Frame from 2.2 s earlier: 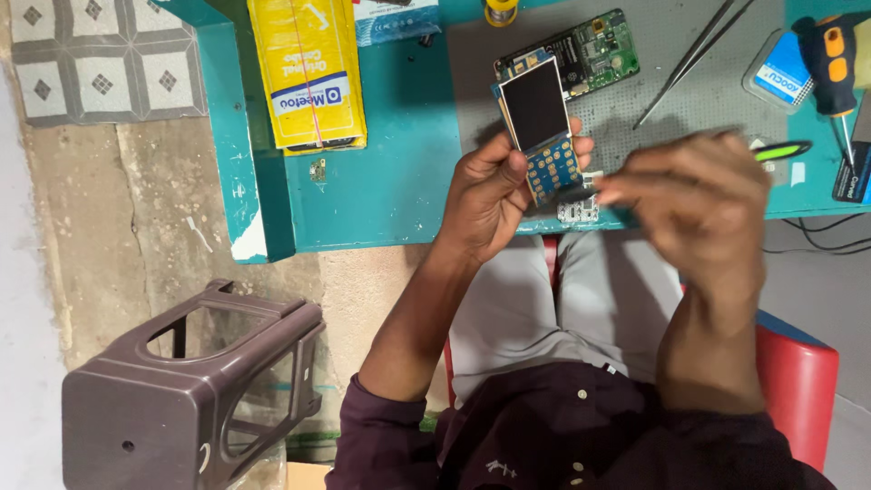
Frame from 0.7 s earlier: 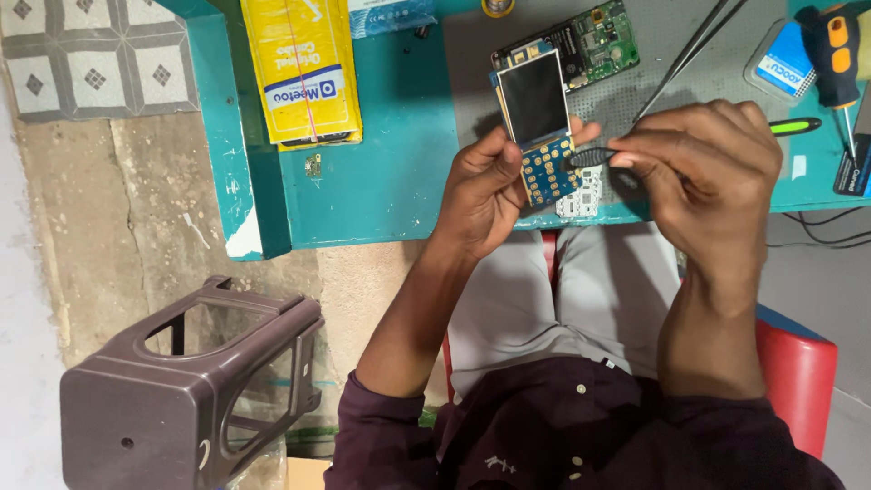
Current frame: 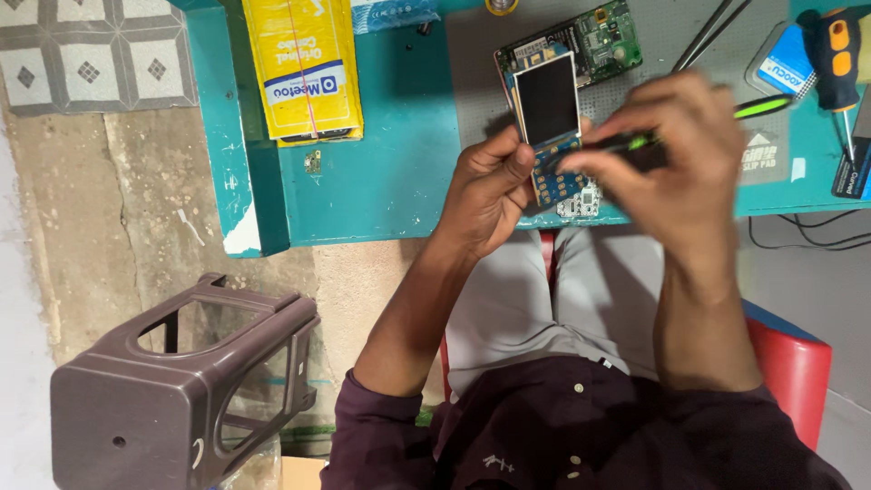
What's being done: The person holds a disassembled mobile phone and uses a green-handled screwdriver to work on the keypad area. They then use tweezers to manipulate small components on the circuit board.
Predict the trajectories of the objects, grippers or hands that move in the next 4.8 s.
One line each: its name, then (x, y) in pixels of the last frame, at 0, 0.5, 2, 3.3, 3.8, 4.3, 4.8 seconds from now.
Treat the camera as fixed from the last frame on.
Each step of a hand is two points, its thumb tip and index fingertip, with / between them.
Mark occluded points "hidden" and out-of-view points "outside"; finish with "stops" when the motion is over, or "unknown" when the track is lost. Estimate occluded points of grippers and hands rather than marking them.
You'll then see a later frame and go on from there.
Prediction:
blue phone circuit board with screen: (553, 125) (548, 121) (542, 118) (546, 125) (540, 119) (530, 115) (533, 123)
black and green toothbrush: (664, 133) (668, 128) (654, 135) (691, 124) (682, 132) (678, 144) (670, 117)
left hand: (528, 146)/(558, 136) (524, 148)/(553, 120) (512, 135)/(555, 115) (518, 136)/(559, 121) (509, 132)/(559, 110) (502, 128)/(547, 110) (508, 135)/(552, 111)
right hand: (566, 166)/(610, 134) (559, 149)/(622, 108) (558, 161)/(614, 107) (590, 153)/(669, 80) (578, 157)/(663, 76) (579, 180)/(647, 94) (556, 163)/(621, 65)

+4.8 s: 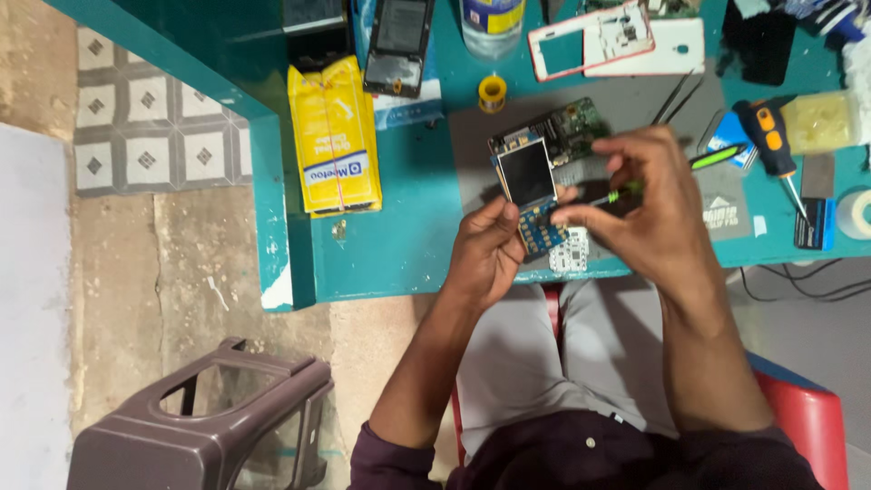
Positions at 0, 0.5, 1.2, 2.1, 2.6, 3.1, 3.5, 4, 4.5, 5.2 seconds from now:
black and green toothbrush: (644, 185) (626, 210) (631, 214) (634, 195) (638, 184) (639, 212) (655, 203) (650, 209) (631, 221) (650, 188)
right hand: (552, 224)/(598, 146) (544, 250)/(578, 179) (543, 250)/(589, 182) (546, 223)/(603, 156) (543, 212)/(602, 145) (550, 247)/(600, 174) (562, 233)/(625, 165) (560, 232)/(631, 165) (552, 239)/(615, 174) (562, 209)/(616, 159)

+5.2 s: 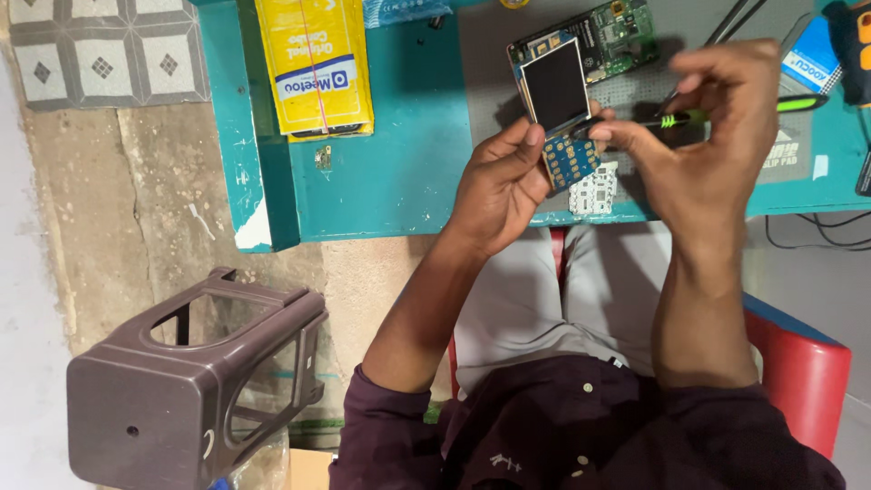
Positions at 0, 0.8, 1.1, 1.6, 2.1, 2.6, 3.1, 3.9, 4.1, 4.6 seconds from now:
black and green toothbrush: (698, 117) (673, 140) (699, 127) (682, 125) (686, 113) (659, 127) (668, 135) (704, 156) (702, 153) (714, 146)
right hand: (586, 141)/(662, 78) (564, 168)/(605, 95) (582, 155)/(637, 78) (575, 155)/(663, 39) (586, 143)/(686, 25) (550, 159)/(631, 55) (553, 162)/(656, 49) (607, 179)/(730, 71) (602, 183)/(728, 64) (609, 174)/(740, 57)

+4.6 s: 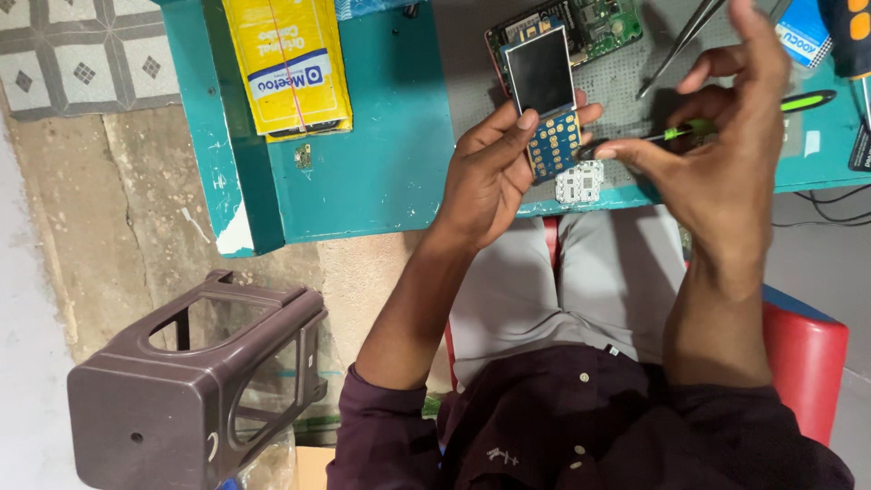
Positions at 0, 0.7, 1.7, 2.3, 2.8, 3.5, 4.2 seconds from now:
black and green toothbrush: (702, 127) (691, 125) (694, 130) (691, 136) (691, 141) (701, 111) (676, 107)
right hand: (599, 161)/(726, 33) (595, 150)/(635, 136) (596, 153)/(635, 142) (595, 158)/(632, 148) (593, 166)/(627, 149) (597, 135)/(639, 123) (574, 135)/(611, 123)

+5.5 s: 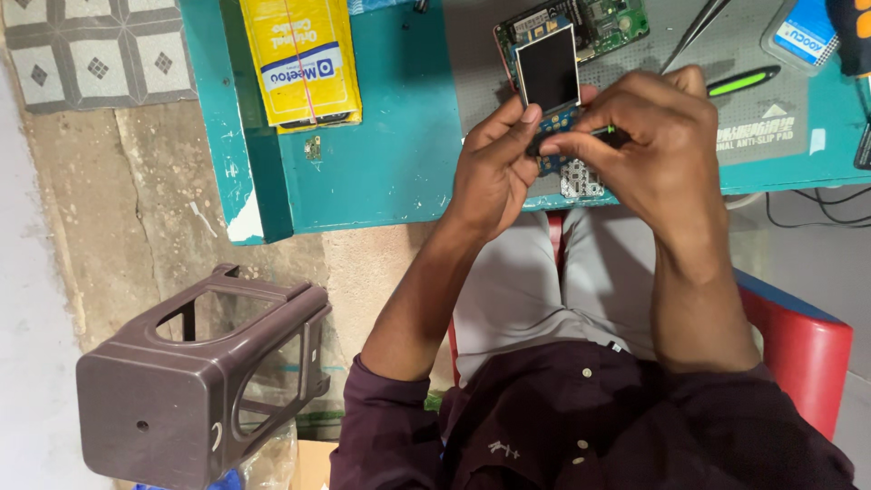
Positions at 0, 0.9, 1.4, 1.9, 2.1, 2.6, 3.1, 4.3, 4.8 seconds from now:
black and green toothbrush: (653, 113) (701, 125) (664, 138) (731, 142) (740, 134) (723, 146) (718, 147) stops
left hand: (529, 110)/(563, 91) (521, 105)/(564, 89) (525, 108)/(563, 91) (524, 104)/(565, 89) (524, 104)/(567, 90) (522, 109)/(563, 87) (529, 114)/(566, 85) (568, 144)/(571, 88) (560, 167)/(569, 90)
right hand: (554, 152)/(584, 135) (601, 148)/(640, 140) (573, 170)/(603, 154) (657, 147)/(684, 132) (659, 148)/(690, 129) (641, 166)/(670, 136) (635, 160)/(675, 143) (652, 150)/(671, 135) (653, 150)/(670, 138)

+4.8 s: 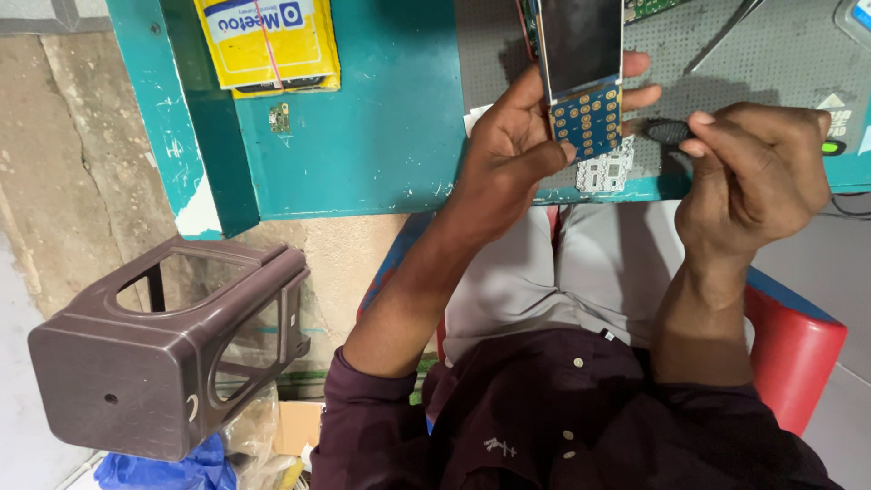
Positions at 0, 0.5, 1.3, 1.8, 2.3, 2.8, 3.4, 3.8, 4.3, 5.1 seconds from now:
black and green toothbrush: (744, 139) (744, 139) (742, 139) (741, 139) (742, 139) (743, 138) (744, 139) (743, 138) (744, 137) (717, 134)
left hand: (571, 149)/(592, 57) (570, 148)/(596, 49) (573, 150)/(599, 47) (567, 151)/(597, 53) (567, 151)/(595, 61) (579, 155)/(603, 49) (580, 156)/(605, 46) (575, 156)/(604, 61) (572, 148)/(595, 55) (573, 91)/(613, 66)
right hand: (674, 132)/(697, 120) (671, 134)/(694, 121) (668, 132)/(689, 122) (668, 133)/(690, 120) (668, 137)/(689, 122) (670, 133)/(692, 120) (671, 133)/(693, 120) (672, 133)/(692, 120) (668, 133)/(688, 120) (636, 142)/(633, 136)

